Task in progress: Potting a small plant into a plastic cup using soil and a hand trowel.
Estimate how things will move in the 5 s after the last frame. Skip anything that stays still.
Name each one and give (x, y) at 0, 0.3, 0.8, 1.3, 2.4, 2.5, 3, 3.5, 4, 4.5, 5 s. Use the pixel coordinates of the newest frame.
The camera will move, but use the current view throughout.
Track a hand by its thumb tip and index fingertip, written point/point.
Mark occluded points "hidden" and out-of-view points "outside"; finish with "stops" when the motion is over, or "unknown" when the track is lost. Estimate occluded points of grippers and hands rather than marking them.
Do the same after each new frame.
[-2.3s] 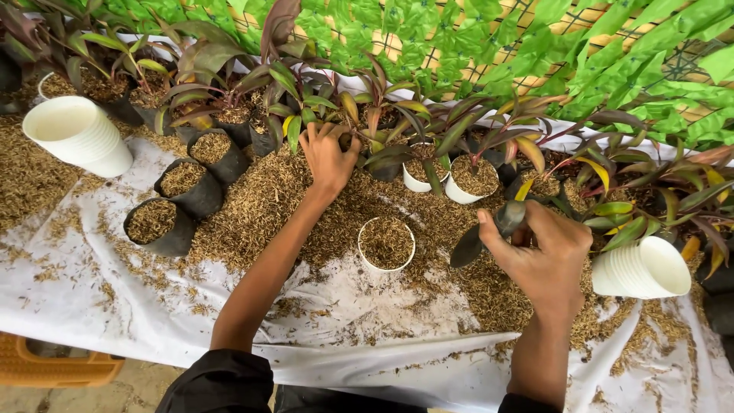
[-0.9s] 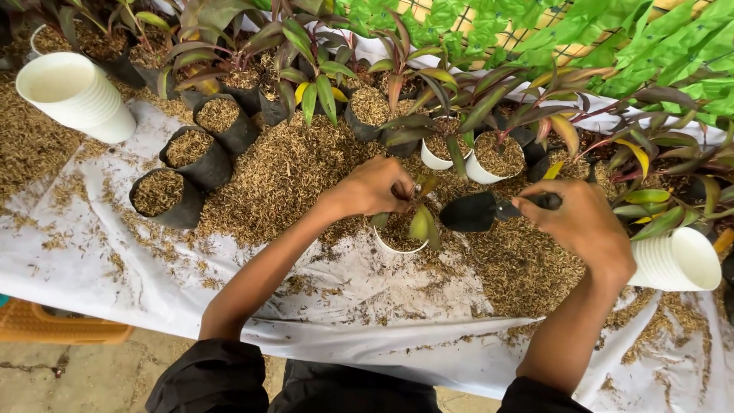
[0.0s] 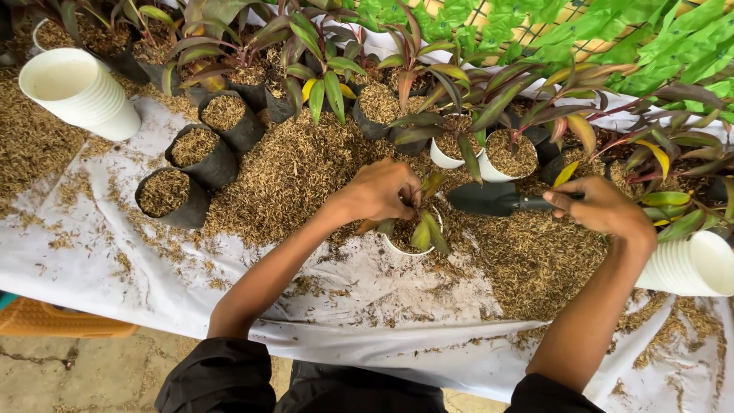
black hand trowel: (510, 201) (471, 192) (424, 182) (487, 192) (527, 217) (527, 217) (527, 217) (527, 217) hidden hidden hidden
small plant with green and purple leaves: (421, 220) (421, 220) (419, 224) (429, 217) (446, 211) (440, 205) (432, 207) (457, 244) (459, 218) (458, 213) (451, 211)
left hand: (413, 223)/(415, 210) (408, 218)/(416, 208) (412, 226)/(419, 214) (414, 204)/(431, 193) (420, 215)/(423, 209) (418, 213)/(423, 205) (396, 208)/(402, 206) (419, 231)/(436, 229) (425, 237)/(431, 240) (430, 229)/(440, 225) (431, 227)/(440, 223)
right hand: (545, 194)/(550, 218) (495, 196)/(489, 192) (436, 198)/(430, 196) (506, 201)/(497, 194) (459, 221)/(458, 178) (436, 232)/(439, 189) (464, 237)/(447, 216) (471, 249)/(452, 224) (460, 231)/(446, 206) (460, 224)/(448, 210) (464, 224)/(452, 180)

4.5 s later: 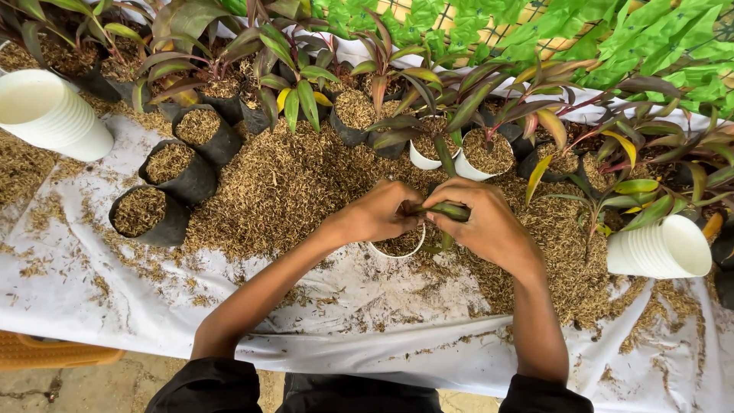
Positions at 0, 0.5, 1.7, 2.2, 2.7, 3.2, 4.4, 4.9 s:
black hand trowel: hidden hidden (449, 203) (402, 182) (389, 177) (449, 175) (468, 185) (430, 208)
small plant with green and purple leaves: (437, 211) (430, 210) (422, 209) (419, 209) (417, 208) (418, 207) (416, 209) (403, 197)
left hand: (411, 229)/(421, 224) (412, 227)/(421, 223) (402, 227)/(405, 229) (404, 227)/(405, 229) (397, 225)/(404, 225) (398, 226)/(401, 228) (389, 226)/(397, 226) (372, 216)/(380, 220)
right hand: (439, 222)/(427, 209) (443, 222)/(428, 179) (469, 223)/(471, 215) (417, 185)/(410, 177) (410, 182)/(405, 172) (470, 180)/(465, 168) (474, 194)/(469, 181) (454, 214)/(452, 203)

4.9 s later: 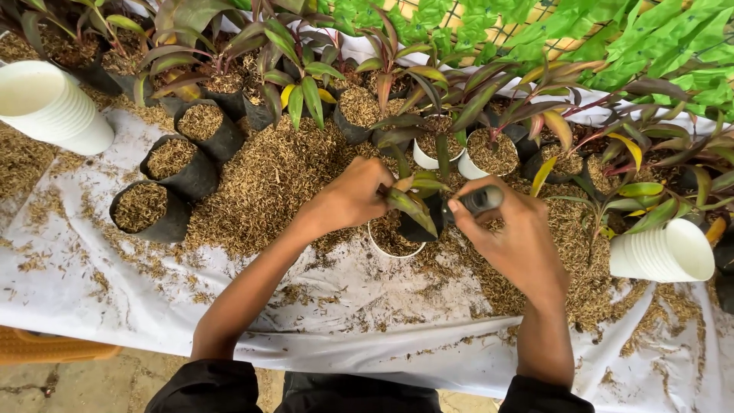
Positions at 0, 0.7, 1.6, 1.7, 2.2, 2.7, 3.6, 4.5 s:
black hand trowel: (447, 211) (493, 212) (468, 240) (468, 239) (472, 235) (445, 227) (459, 254) (470, 259)
left hand: (378, 216)/(385, 220) (416, 210)/(398, 231) (390, 235)/(400, 191) (395, 239)/(404, 193) (398, 239)/(407, 198) (398, 240)/(406, 192) (396, 235)/(401, 197) (400, 236)/(403, 202)
right hand: (461, 215)/(460, 205) (504, 201)/(510, 189) (452, 219)/(466, 232) (445, 218)/(464, 230) (455, 216)/(470, 225) (434, 237)/(426, 227) (427, 265)/(403, 226) (430, 266)/(408, 237)

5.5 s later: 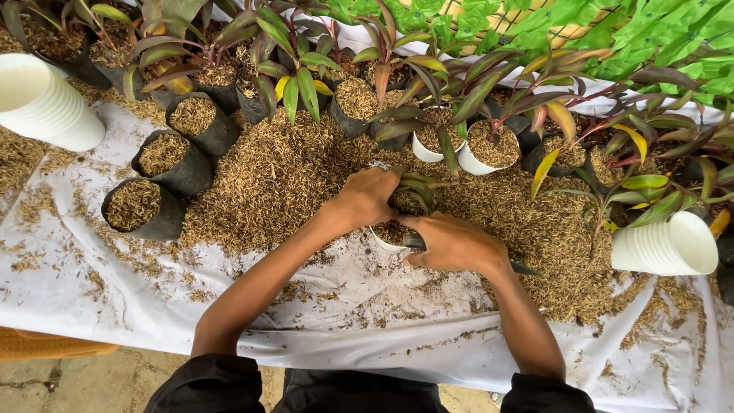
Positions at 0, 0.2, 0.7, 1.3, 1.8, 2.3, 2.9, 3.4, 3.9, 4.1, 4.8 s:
black hand trowel: (468, 255) (468, 253) (471, 239) (530, 221) (492, 196) (470, 179) (494, 186) (491, 213) (489, 183) (488, 183) (460, 184)
small plant with green and purple leaves: (413, 190) (415, 189) (410, 174) (426, 201) (425, 208) (432, 227) (430, 208) (427, 198) stops
left hand: (397, 219)/(397, 192) (398, 219)/(396, 196) (391, 210)/(391, 178) (401, 219)/(420, 208) (403, 229)/(430, 215) (397, 237)/(417, 226) (398, 224)/(407, 224) (410, 229)/(407, 221) (404, 224)/(408, 213) (404, 219)/(410, 208) (405, 227)/(411, 210)
right hand: (414, 265)/(404, 228) (416, 263)/(405, 232) (430, 263)/(417, 212) (481, 211)/(468, 183) (479, 157)/(468, 155) (466, 145)/(457, 152) (484, 141)/(474, 155) (464, 220)/(462, 227) (489, 141)/(478, 150) (485, 156)/(481, 160) (467, 189)/(466, 181)

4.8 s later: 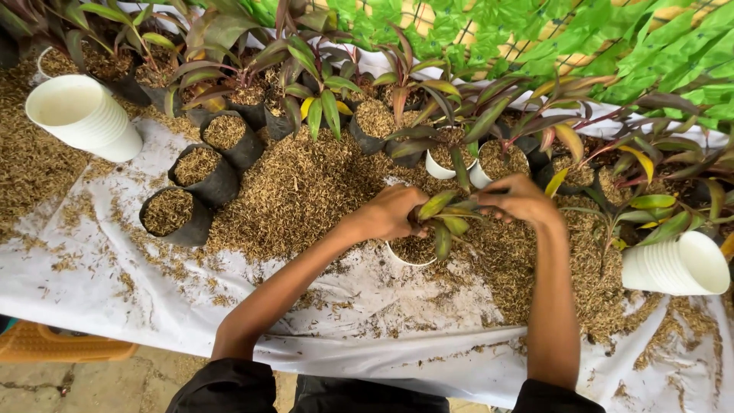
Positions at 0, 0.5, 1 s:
black hand trowel: (473, 201) (437, 195) (471, 192)
right hand: (479, 206)/(478, 198) (412, 205)/(408, 196) (481, 193)/(476, 184)

